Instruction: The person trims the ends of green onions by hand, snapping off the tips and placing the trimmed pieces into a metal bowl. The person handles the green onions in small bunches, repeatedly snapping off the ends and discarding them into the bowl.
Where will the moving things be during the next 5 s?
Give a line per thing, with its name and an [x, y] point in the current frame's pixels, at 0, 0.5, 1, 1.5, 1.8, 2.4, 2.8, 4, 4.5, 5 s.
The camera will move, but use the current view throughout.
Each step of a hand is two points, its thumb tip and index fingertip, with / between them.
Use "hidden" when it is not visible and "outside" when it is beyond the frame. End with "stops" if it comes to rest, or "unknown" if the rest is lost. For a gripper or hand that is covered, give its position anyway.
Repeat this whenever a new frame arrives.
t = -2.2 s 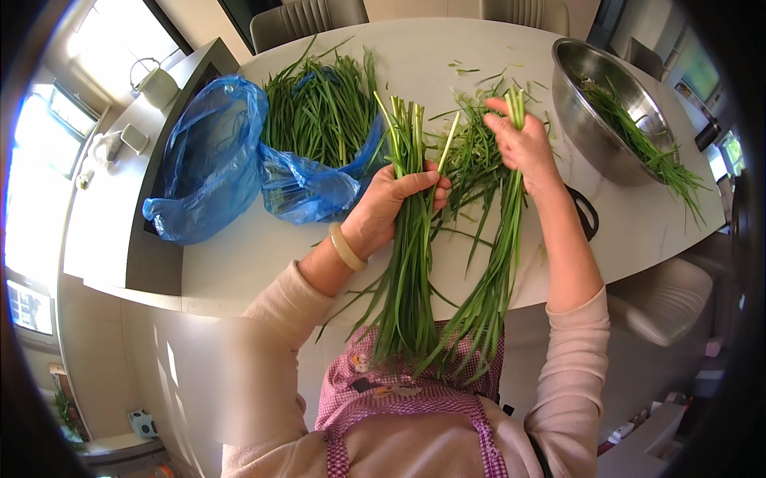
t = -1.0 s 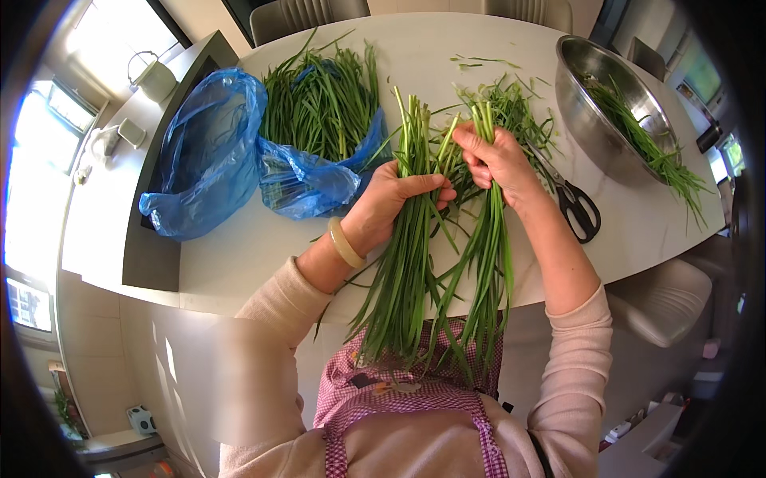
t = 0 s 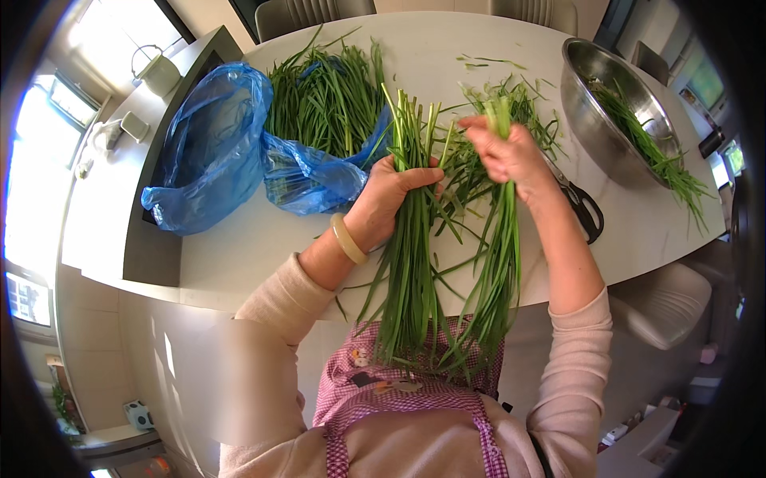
bunch of green onions: [504, 225] [489, 231] [491, 223] [498, 226] [496, 225] [493, 227] [502, 218] [499, 235] [495, 232] [500, 227]
right hand: [473, 130]/[467, 127] [462, 131]/[454, 143] [470, 122]/[463, 133] [471, 128]/[477, 138] [468, 132]/[463, 126] [460, 140]/[460, 145] [511, 107]/[512, 100] [451, 157]/[449, 154] [460, 135]/[451, 138] [463, 135]/[460, 149]

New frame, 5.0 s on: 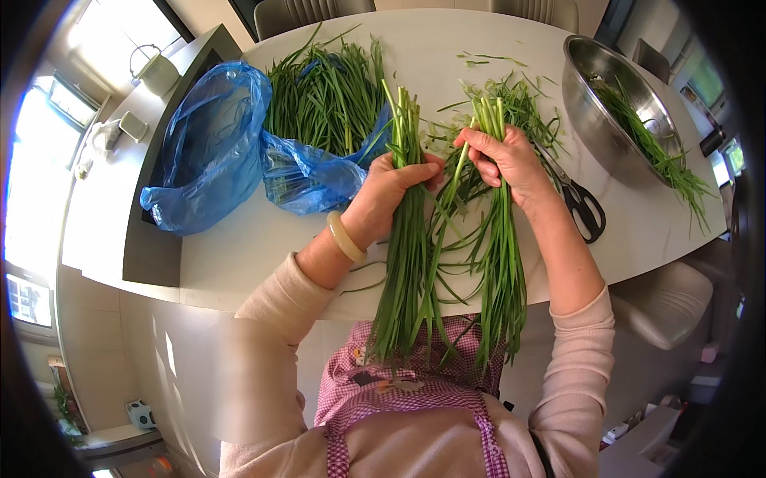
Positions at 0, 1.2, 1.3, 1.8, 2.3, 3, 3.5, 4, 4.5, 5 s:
right hand: [465, 133]/[461, 146] [451, 146]/[455, 152] [451, 146]/[455, 152] [468, 137]/[465, 145] [457, 144]/[458, 147] [456, 141]/[456, 147] [466, 137]/[463, 143] [468, 126]/[461, 139] [477, 118]/[469, 128] [462, 132]/[465, 140]

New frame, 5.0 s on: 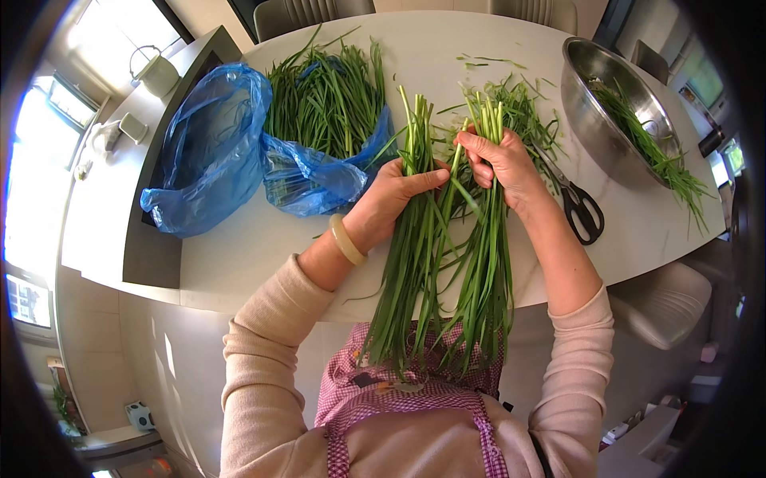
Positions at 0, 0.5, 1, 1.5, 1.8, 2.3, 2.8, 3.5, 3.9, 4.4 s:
left hand: [442, 174]/[446, 171] [443, 179]/[442, 171] [443, 171]/[444, 168] [444, 174]/[444, 171] [443, 173]/[447, 172] [443, 179]/[439, 175] [428, 181]/[419, 172] [445, 182]/[439, 175] [455, 174]/[445, 165] [458, 171]/[458, 165]
right hand: [462, 134]/[465, 142] [456, 155]/[464, 160] [451, 148]/[451, 148] [454, 150]/[453, 151] [483, 127]/[483, 132] [482, 125]/[482, 136] [438, 144]/[441, 150] [493, 116]/[494, 144] [493, 119]/[490, 133] [481, 125]/[474, 131]

